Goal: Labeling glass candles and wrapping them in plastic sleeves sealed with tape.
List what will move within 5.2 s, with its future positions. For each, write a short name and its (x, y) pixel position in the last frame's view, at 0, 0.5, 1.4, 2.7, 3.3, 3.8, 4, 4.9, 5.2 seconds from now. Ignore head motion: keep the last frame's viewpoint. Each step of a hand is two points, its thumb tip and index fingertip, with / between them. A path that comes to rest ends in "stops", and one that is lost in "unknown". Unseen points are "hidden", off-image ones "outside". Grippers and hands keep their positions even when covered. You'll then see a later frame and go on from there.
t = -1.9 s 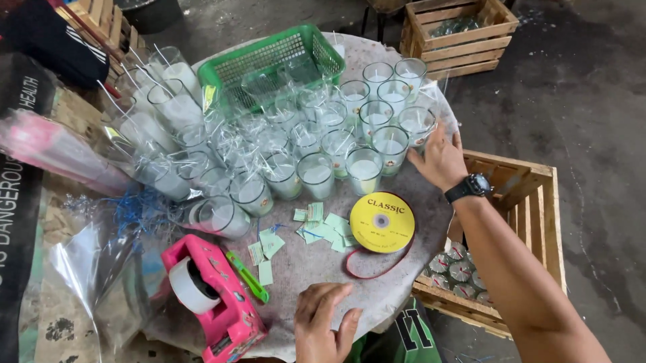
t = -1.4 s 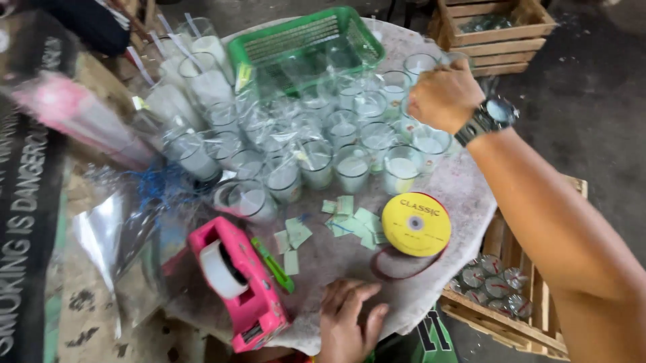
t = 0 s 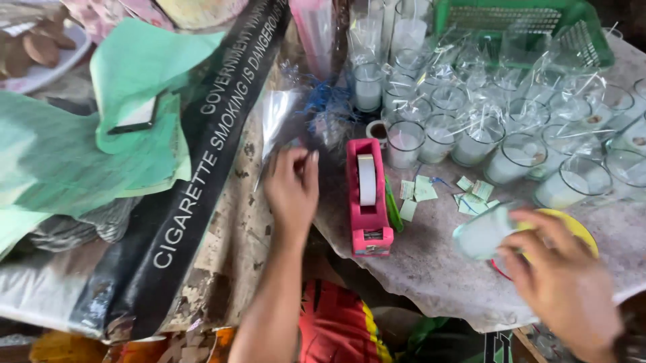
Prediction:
glass candle with white wax: (489, 232) (460, 240) (465, 241) (482, 251) (482, 251) (482, 279) (481, 346) outside outside
clear plastic wrapping sheet: (286, 129) (287, 118) (294, 126) (419, 301) (414, 313) hidden hidden (368, 301) (368, 304)
left hand: (315, 162)/(310, 164) (311, 152)/(316, 147) (308, 129)/(303, 138) (399, 303)/(401, 319) (373, 299)/(380, 308) outside outside (352, 281)/(358, 292) (349, 275)/(360, 288)
right hand: (503, 251)/(512, 244) (463, 261)/(469, 262) (464, 261)/(471, 262) outside/(557, 330) (541, 307)/(532, 288) (449, 298)/(457, 256) (491, 348)/(444, 306) outside/(479, 333) outside/(479, 336)

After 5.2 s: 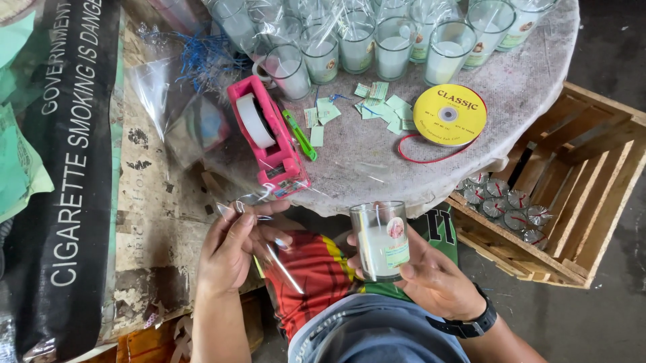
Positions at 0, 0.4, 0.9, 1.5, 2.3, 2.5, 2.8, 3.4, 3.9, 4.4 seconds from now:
glass candle with white wax: (381, 240) (383, 239) (402, 248) (426, 242) (410, 225) (410, 220) (393, 224) (376, 239) (372, 246) (376, 271)
clear plastic wrapping sheet: (293, 234) (309, 230) (402, 234) (418, 225) (401, 214) (402, 208) (387, 212) (373, 225) (369, 243) (356, 265)
pink tape dispenser: (265, 135) (265, 135) (265, 135) (261, 146) (259, 138) (251, 130) (247, 131) (242, 135) stops
left hand: (247, 214)/(266, 222) (246, 211)/(260, 214) (246, 175)/(247, 174) (246, 177)/(256, 179) (255, 169)/(261, 169) (220, 164)/(224, 162) (206, 160)/(210, 140) (242, 183)/(250, 184) (202, 200)/(217, 198) (380, 294)/(370, 292)
right hand: (407, 266)/(368, 217) (407, 268)/(372, 217) (432, 268)/(392, 222) (447, 261)/(413, 211) (429, 240)/(401, 206) (429, 237)/(402, 199) (413, 240)/(389, 201) (399, 253)/(375, 211) (390, 264)/(379, 213) (384, 297)/(375, 227)

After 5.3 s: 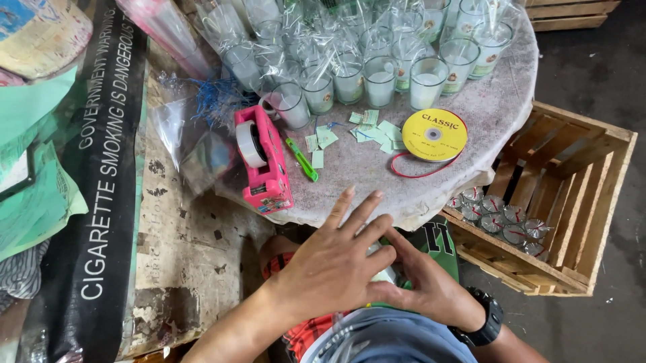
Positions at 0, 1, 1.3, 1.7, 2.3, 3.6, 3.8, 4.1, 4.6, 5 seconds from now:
glass candle with white wax: (382, 270) (419, 237) (412, 243) (418, 246) (411, 242) (396, 246) (400, 246) (396, 245) (388, 240) (359, 245)
clear plastic wrapping sheet: (371, 272) (360, 235) (349, 210) (368, 209) (385, 213) (396, 214) (401, 214) (398, 210) (392, 207) (358, 216)
left hand: (401, 294)/(383, 253) (296, 229)/(295, 218) (281, 201)/(293, 209) (309, 188)/(322, 196) (339, 184)/(338, 193) (372, 206)/(364, 223) (345, 209)/(353, 225) (378, 246)/(363, 252) (378, 253)/(362, 260) (232, 195)/(231, 198)
right hand: (375, 289)/(376, 218) (432, 266)/(408, 222) (443, 239)/(392, 219) (450, 236)/(400, 226) (447, 231)/(391, 213) (393, 250)/(381, 221) (402, 244)/(384, 215) (409, 244)/(380, 211) (375, 262)/(376, 217) (358, 252)/(334, 233)

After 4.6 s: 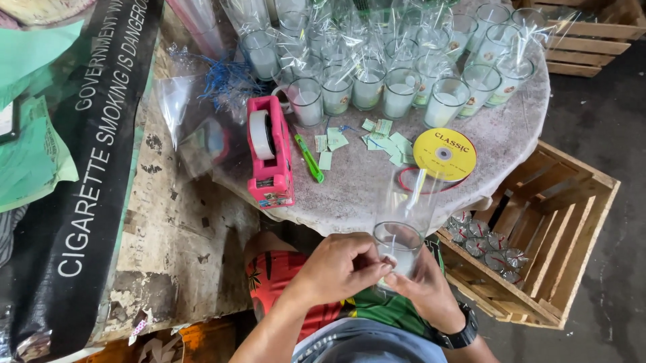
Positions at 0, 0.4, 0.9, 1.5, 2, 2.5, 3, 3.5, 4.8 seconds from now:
glass candle with white wax: (398, 254) (369, 255) (307, 218) (318, 232) (358, 242) (380, 258) (385, 268) (311, 228) (378, 240)
clear plastic wrapping sheet: (406, 222) (371, 226) (316, 191) (321, 198) (357, 204) (383, 221) (384, 230) (310, 197) (379, 204)
left hand: (387, 266)/(370, 271) (244, 186)/(240, 189) (256, 175)/(257, 182) (234, 211)/(237, 214) (354, 260)/(334, 261) (372, 263)/(339, 258) (314, 230)/(303, 227) (265, 170)/(263, 183) (371, 238)/(365, 237)
right hand: (384, 275)/(384, 229) (367, 263)/(344, 240) (314, 211)/(287, 202) (319, 221)/(303, 210) (354, 256)/(357, 204) (383, 269)/(369, 215) (407, 263)/(352, 233) (326, 218)/(295, 206) (397, 242)/(369, 214)

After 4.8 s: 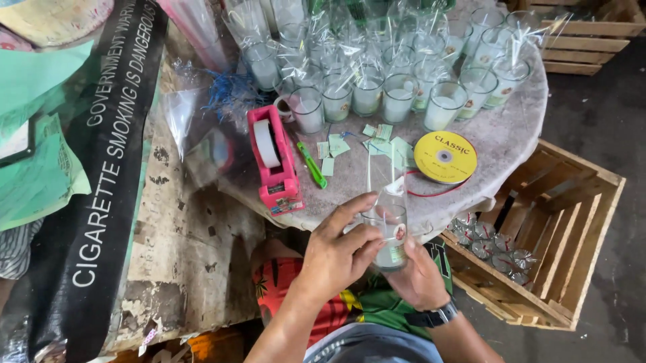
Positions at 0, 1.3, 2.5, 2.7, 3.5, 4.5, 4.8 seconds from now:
glass candle with white wax: (387, 239) (404, 182) (381, 171) (381, 170) (384, 169) (375, 178) (375, 176)
clear plastic wrapping sheet: (386, 204) (382, 173) (376, 178) (379, 179) (383, 182) (371, 190) (371, 190)
left hand: (379, 237)/(373, 236) (354, 200)/(353, 203) (360, 180)/(366, 181) (360, 179)/(366, 180) (385, 200)/(391, 188) (342, 195)/(348, 182) (344, 195)/(347, 177)
right hand: (404, 240)/(376, 214) (404, 179)/(412, 168) (373, 187)/(391, 144) (386, 186)/(401, 147) (406, 183)/(396, 175) (397, 194)/(386, 185) (379, 196)/(392, 155)

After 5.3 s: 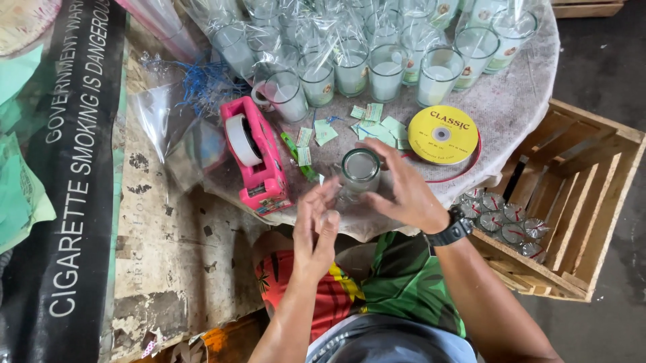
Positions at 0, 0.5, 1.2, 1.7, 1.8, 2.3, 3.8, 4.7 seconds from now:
left hand: (335, 214)/(331, 185) (334, 199)/(350, 191) (360, 193)/(376, 180) (369, 181)/(369, 176) (371, 177)/(367, 175) (365, 171)/(365, 171) (369, 173)/(371, 171) (340, 139)/(339, 146)
right hand: (362, 196)/(366, 135) (365, 195)/(367, 136) (371, 195)/(370, 138) (366, 190)/(369, 147) (366, 191)/(368, 148) (365, 192)/(367, 151) (364, 192)/(365, 147) (362, 200)/(368, 160)

